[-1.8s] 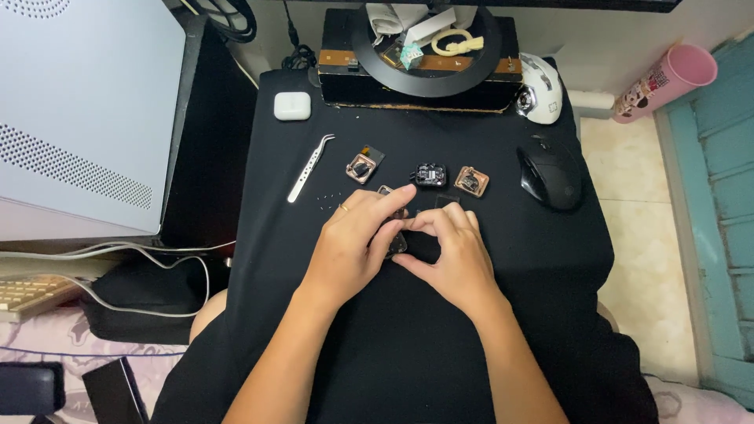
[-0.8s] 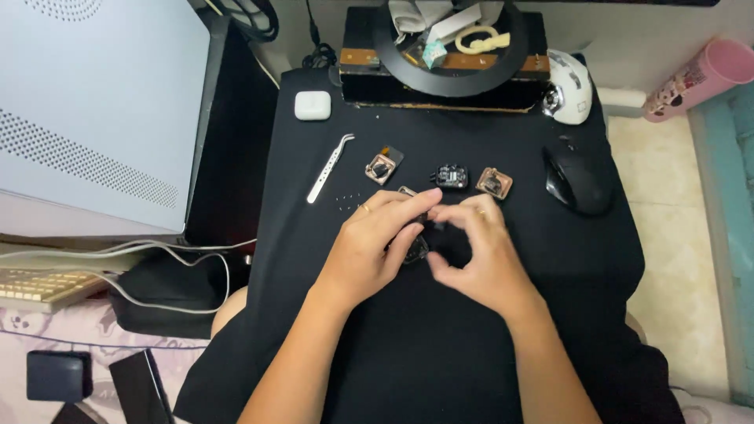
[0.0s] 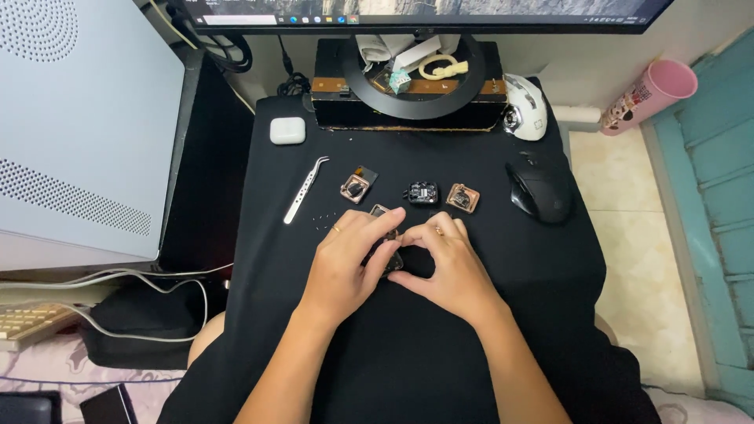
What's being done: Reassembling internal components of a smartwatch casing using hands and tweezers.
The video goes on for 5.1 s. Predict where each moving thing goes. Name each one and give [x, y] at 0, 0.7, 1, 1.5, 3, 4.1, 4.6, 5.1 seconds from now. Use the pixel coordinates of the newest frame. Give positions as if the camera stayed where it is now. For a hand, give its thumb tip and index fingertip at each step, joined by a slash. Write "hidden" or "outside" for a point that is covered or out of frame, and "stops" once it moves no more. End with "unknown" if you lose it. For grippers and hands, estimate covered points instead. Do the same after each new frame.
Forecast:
dark precision screwdriver: [394, 234] [394, 233] [392, 230] [383, 227] stops
left hand: [395, 241]/[402, 211] [394, 239]/[403, 212] [392, 234]/[403, 206] [388, 233]/[390, 201] [381, 233]/[389, 204] stops
right hand: [396, 277]/[407, 249] [396, 278]/[408, 250] [395, 278]/[410, 249] [397, 280]/[404, 249] [391, 280]/[393, 267] stops

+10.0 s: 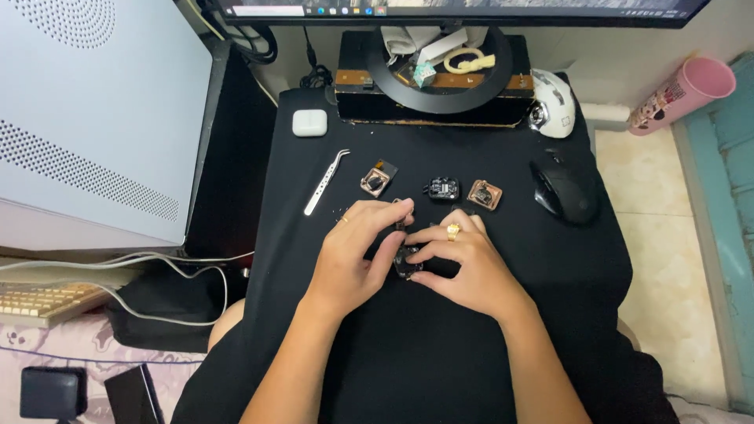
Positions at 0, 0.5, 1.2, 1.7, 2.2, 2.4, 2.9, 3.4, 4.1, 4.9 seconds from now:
dark precision screwdriver: [401, 225] [397, 227] [401, 227] [388, 221] [297, 189] [298, 188] [280, 187] [374, 210] [392, 221] [388, 218]
left hand: [401, 230]/[411, 203] [399, 230]/[407, 203] [402, 235]/[411, 199] [401, 232]/[390, 188] [320, 197]/[309, 191] [319, 194]/[310, 190] [308, 188]/[292, 174] [382, 222]/[368, 177] [389, 236]/[398, 196] [391, 231]/[397, 194]
right hand: [409, 276]/[412, 266] [409, 274]/[412, 266] [410, 274]/[412, 265] [410, 274]/[410, 265] [410, 282]/[410, 256] [402, 285]/[412, 250] [408, 270]/[407, 245] [407, 268]/[404, 255] [408, 271]/[407, 260] [411, 273]/[408, 262]

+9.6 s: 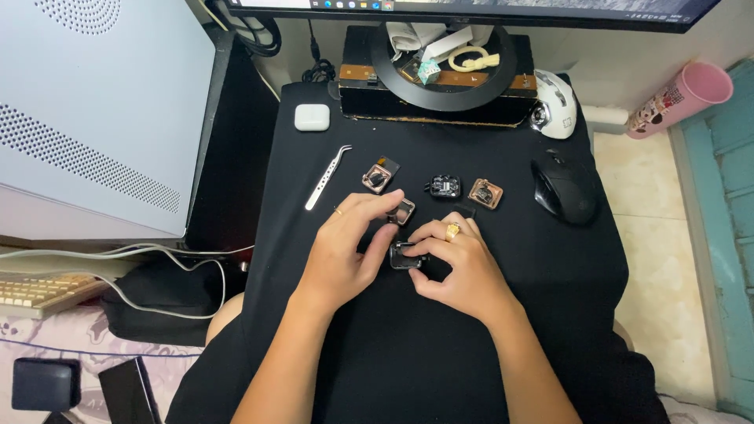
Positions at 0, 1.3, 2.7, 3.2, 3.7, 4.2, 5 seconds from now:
left hand: [393, 224]/[402, 195] [394, 227]/[396, 199] [394, 223]/[401, 195] [393, 225]/[401, 195] [393, 227]/[396, 193] [391, 224]/[389, 192] [382, 235]/[393, 230]

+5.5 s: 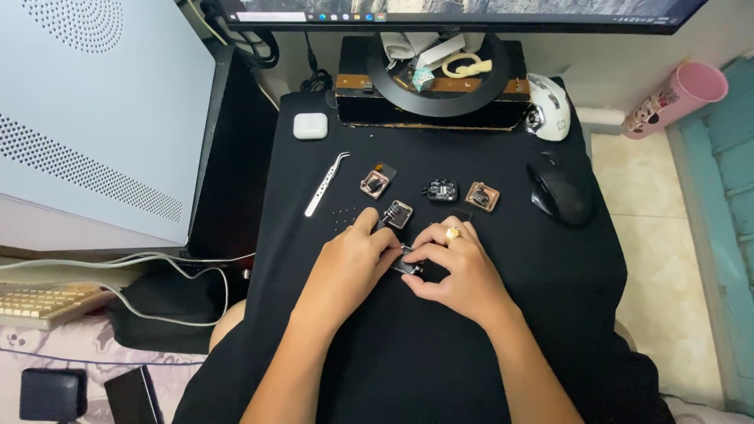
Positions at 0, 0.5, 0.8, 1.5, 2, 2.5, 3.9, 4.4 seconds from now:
dark precision screwdriver: [384, 220] [385, 217] [388, 218] [385, 213] [320, 199] [313, 201] [322, 190] [319, 200]
left hand: [388, 256]/[388, 253] [393, 250]/[384, 249] [391, 255]/[387, 252] [391, 247]/[385, 244] [338, 231]/[336, 233] [332, 227]/[330, 229] [325, 218]/[346, 211] [335, 235]/[340, 232]

